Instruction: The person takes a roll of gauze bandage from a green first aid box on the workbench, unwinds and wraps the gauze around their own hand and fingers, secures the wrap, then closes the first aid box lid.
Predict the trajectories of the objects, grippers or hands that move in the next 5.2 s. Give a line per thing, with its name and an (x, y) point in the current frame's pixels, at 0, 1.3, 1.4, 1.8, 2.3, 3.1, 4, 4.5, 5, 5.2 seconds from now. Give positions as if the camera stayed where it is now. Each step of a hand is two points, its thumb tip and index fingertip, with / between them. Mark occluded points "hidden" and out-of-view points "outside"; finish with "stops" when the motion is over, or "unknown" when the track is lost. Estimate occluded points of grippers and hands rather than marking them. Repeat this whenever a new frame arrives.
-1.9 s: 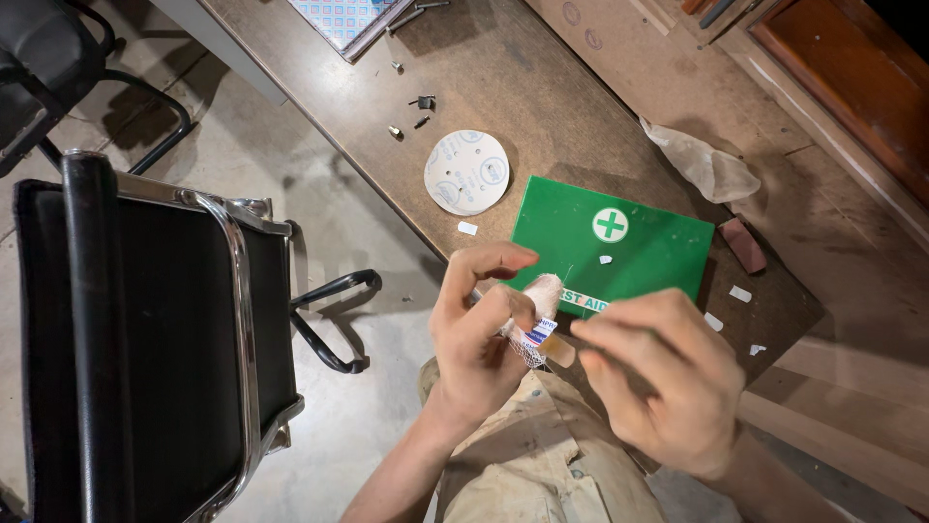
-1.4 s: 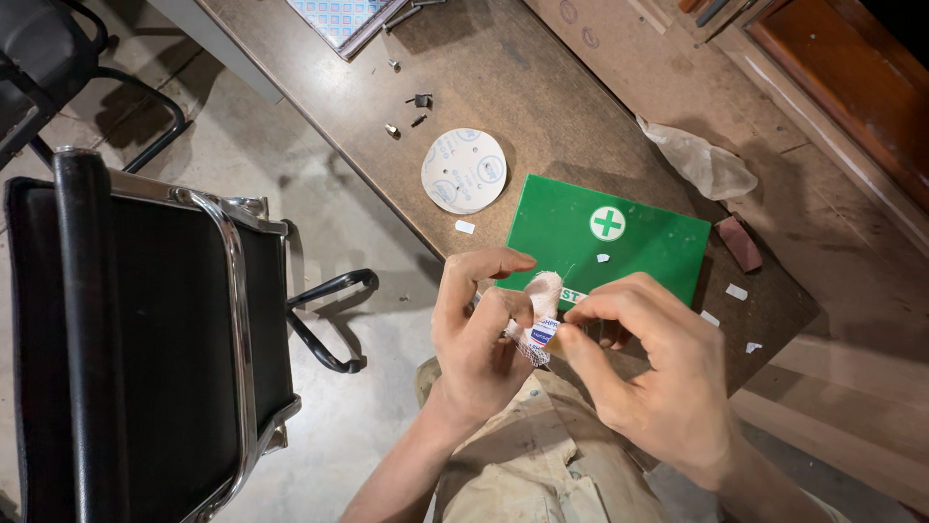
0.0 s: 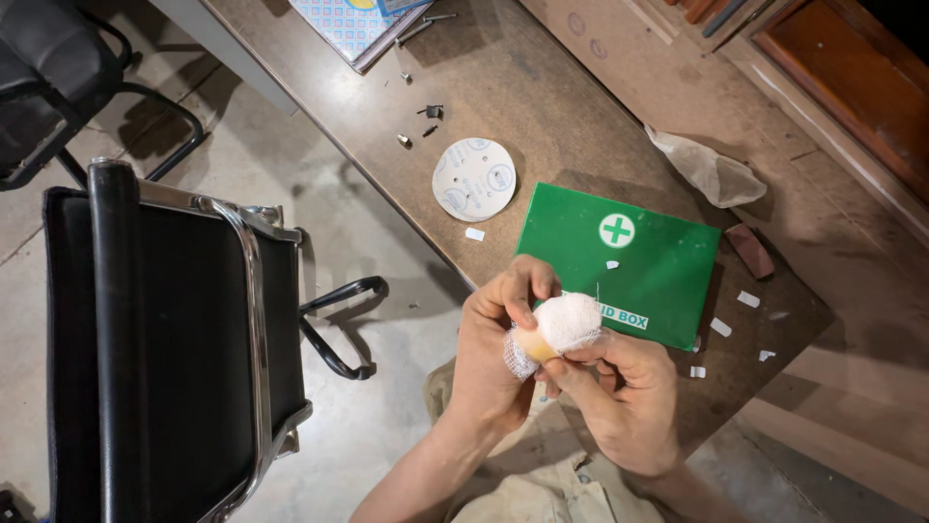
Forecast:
left hand: (560, 330)/(523, 329) (602, 409)/(569, 354) (608, 402)/(590, 387) (612, 397)/(548, 299) (504, 307)/(472, 277) (546, 379)/(572, 347) (543, 383)/(555, 356) (544, 310)/(554, 273) (544, 348)/(586, 303) (543, 343)/(591, 296)
right hand: (557, 369)/(553, 356) (625, 424)/(609, 339) (613, 472)/(587, 378) (579, 429)/(564, 402) (607, 335)/(615, 321) (606, 328)/(592, 339) (588, 339)/(580, 343) (576, 330)/(575, 333) (580, 311)/(594, 313) (583, 317)/(593, 318)

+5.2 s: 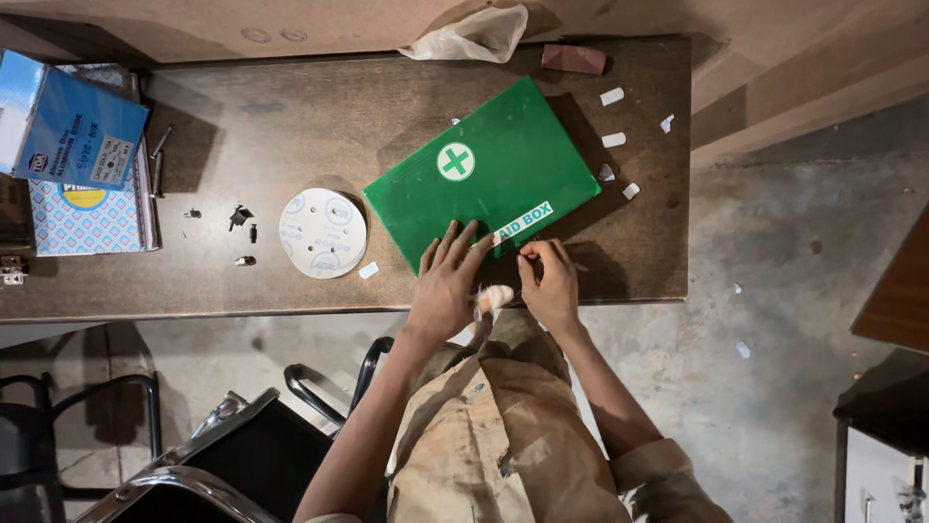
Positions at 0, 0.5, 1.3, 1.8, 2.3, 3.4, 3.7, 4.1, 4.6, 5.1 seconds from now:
stack of white sanding discs: (322, 232) (322, 232) (322, 232) (322, 232) (330, 224) (413, 303) (430, 268) (456, 267) (463, 272) (463, 274)
left hand: (502, 286)/(498, 217) (517, 290)/(484, 211) (534, 300)/(504, 209) (347, 226)/(289, 220) (307, 217)/(299, 221) (401, 309)/(388, 308) (415, 263)/(397, 247) (443, 253)/(410, 226) (452, 259)/(404, 224) (443, 288)/(412, 226)
right hand: (510, 238)/(517, 230) (514, 233)/(520, 227) (512, 222)/(516, 212) (395, 235)/(402, 188) (306, 231)/(297, 162) (508, 227)/(510, 218) (514, 229)/(512, 224) (525, 228)/(519, 221) (517, 218)/(531, 197) (520, 221)/(517, 134)

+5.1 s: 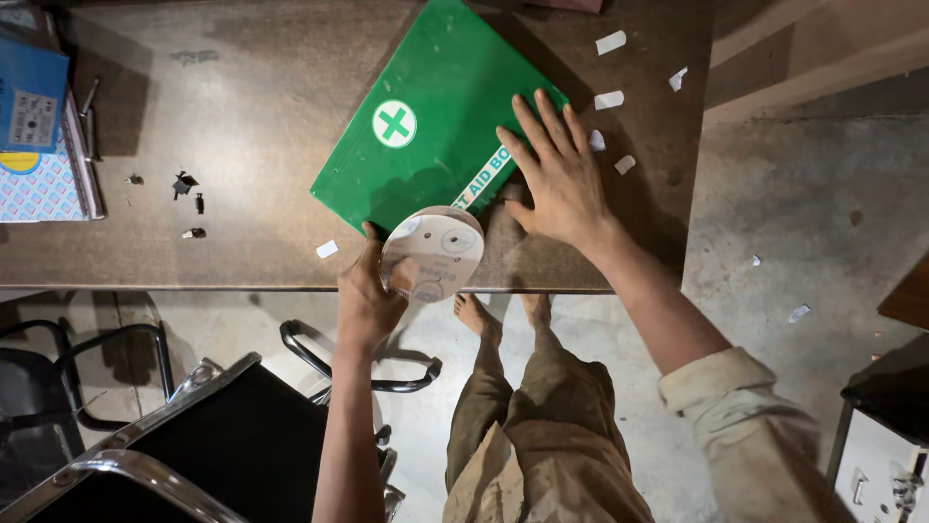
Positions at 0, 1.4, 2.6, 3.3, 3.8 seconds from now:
green first aid box: (438, 134) (438, 134) (572, 325) (521, 256) (518, 148)
stack of white sanding discs: (433, 253) (400, 250) (488, 431) (512, 416) hidden
left hand: (408, 270)/(372, 201) (383, 251)/(367, 213) (471, 448)/(464, 430) (498, 349)/(486, 356) (485, 331)/(478, 343)
right hand: (493, 198)/(484, 96) (460, 213)/(478, 202) (615, 390)/(622, 345) (555, 316)/(556, 304) (474, 271)/(488, 279)

